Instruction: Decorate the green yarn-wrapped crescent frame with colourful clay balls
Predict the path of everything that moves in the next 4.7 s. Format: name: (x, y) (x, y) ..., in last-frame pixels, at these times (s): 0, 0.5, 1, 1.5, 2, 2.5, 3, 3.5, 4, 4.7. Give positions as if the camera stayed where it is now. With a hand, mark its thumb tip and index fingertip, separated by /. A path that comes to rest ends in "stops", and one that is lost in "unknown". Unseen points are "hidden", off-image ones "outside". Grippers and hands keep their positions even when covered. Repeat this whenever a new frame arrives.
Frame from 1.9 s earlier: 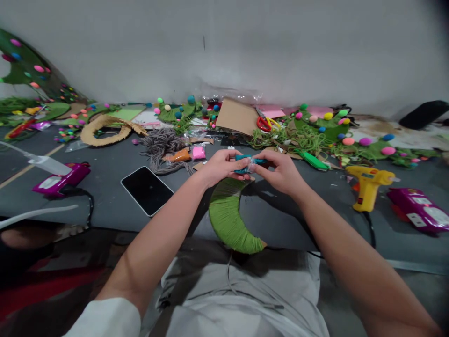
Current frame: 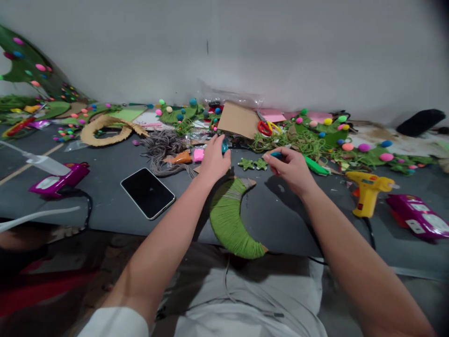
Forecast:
small lump of teal clay: (276, 154) (265, 158) (270, 162) (250, 152) (250, 153) (244, 145) (240, 143) (259, 158) (253, 154) (246, 148)
left hand: (229, 151)/(227, 138) (252, 165)/(254, 149) (246, 165)/(249, 159) (256, 155)/(253, 154) (249, 151)/(250, 150) (248, 153)/(246, 141) (242, 145)/(243, 137) (257, 159)/(267, 150) (258, 161)/(267, 147) (227, 131)/(258, 143)
right hand: (262, 156)/(269, 159) (262, 162)/(259, 153) (263, 157)/(274, 172) (256, 174)/(247, 158) (254, 172)/(249, 156) (257, 169)/(251, 157) (259, 172)/(250, 159) (273, 177)/(252, 163) (285, 170)/(252, 154) (255, 181)/(246, 148)

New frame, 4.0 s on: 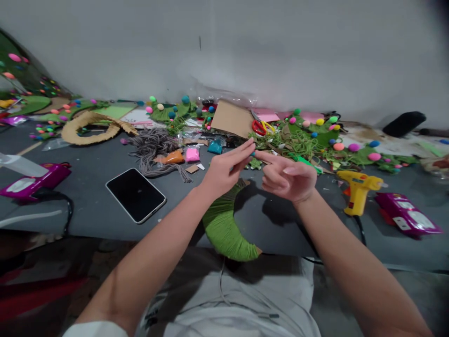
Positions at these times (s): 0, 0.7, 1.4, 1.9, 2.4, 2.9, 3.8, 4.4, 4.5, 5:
small lump of teal clay: (246, 153) (240, 147) (269, 142) (257, 145) (254, 149) (230, 161) (227, 160) (230, 160) (231, 160) hidden
left hand: (252, 160)/(261, 146) (219, 129)/(252, 142) (218, 130)/(260, 151) (206, 129)/(257, 148) (233, 136)/(245, 147) (229, 137)/(252, 137) (223, 133)/(241, 130) stops
right hand: (278, 170)/(245, 153) (249, 181)/(240, 148) (273, 138)/(264, 150) (263, 150)/(254, 139) (268, 145)/(244, 146) (232, 176)/(227, 157) (245, 170)/(231, 152) (279, 139)/(242, 156) (282, 138)/(244, 156) (223, 183)/(217, 134)

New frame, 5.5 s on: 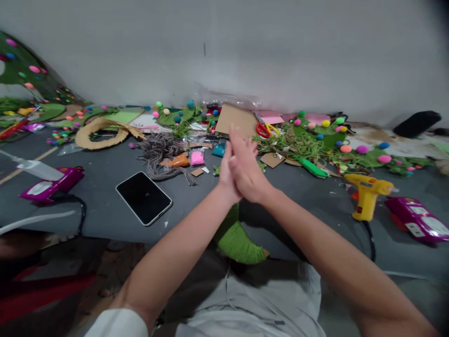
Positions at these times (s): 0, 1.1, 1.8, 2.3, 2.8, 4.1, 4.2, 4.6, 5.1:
plastic packet of teal clay: (219, 150) (227, 144) (246, 174) (246, 180) (246, 171) (245, 165) (246, 166) (246, 167) (246, 172)
left hand: (230, 141)/(252, 136) (227, 155)/(224, 142) (245, 182)/(251, 167) (248, 187)/(252, 168) (246, 180)/(246, 165) (248, 168)/(248, 159) (248, 168)/(249, 160) (247, 164)/(244, 158) (256, 179)/(252, 160)
right hand: (230, 163)/(227, 127) (259, 145)/(255, 149) (255, 178)/(254, 171) (249, 187)/(248, 178) (262, 169)/(261, 171) (258, 168)/(257, 168) (255, 171)/(256, 170) (261, 170)/(259, 171) (260, 172)/(254, 168)

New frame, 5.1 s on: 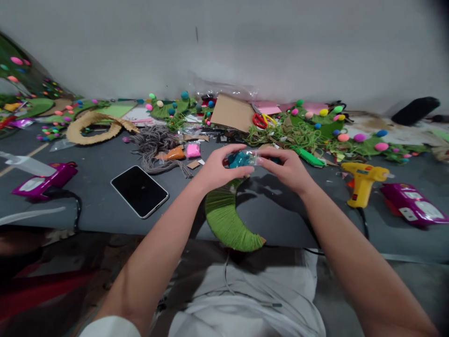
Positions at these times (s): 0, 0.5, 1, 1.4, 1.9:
left hand: (252, 168)/(248, 150) (250, 167)/(251, 162) (249, 164)/(248, 156) (249, 163)/(249, 151) (252, 168)/(252, 156)
right hand: (256, 161)/(250, 157) (254, 161)/(251, 159) (257, 161)/(255, 156) (263, 158)/(258, 155) (248, 171)/(248, 163)

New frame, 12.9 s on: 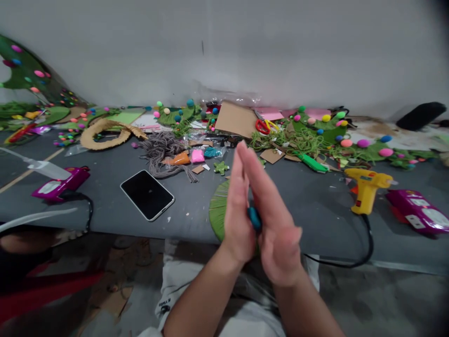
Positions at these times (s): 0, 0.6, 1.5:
small lump of teal clay: (255, 218) (248, 214) (245, 217)
left hand: (232, 176)/(238, 145) (215, 179)/(241, 150) (218, 178)/(242, 152)

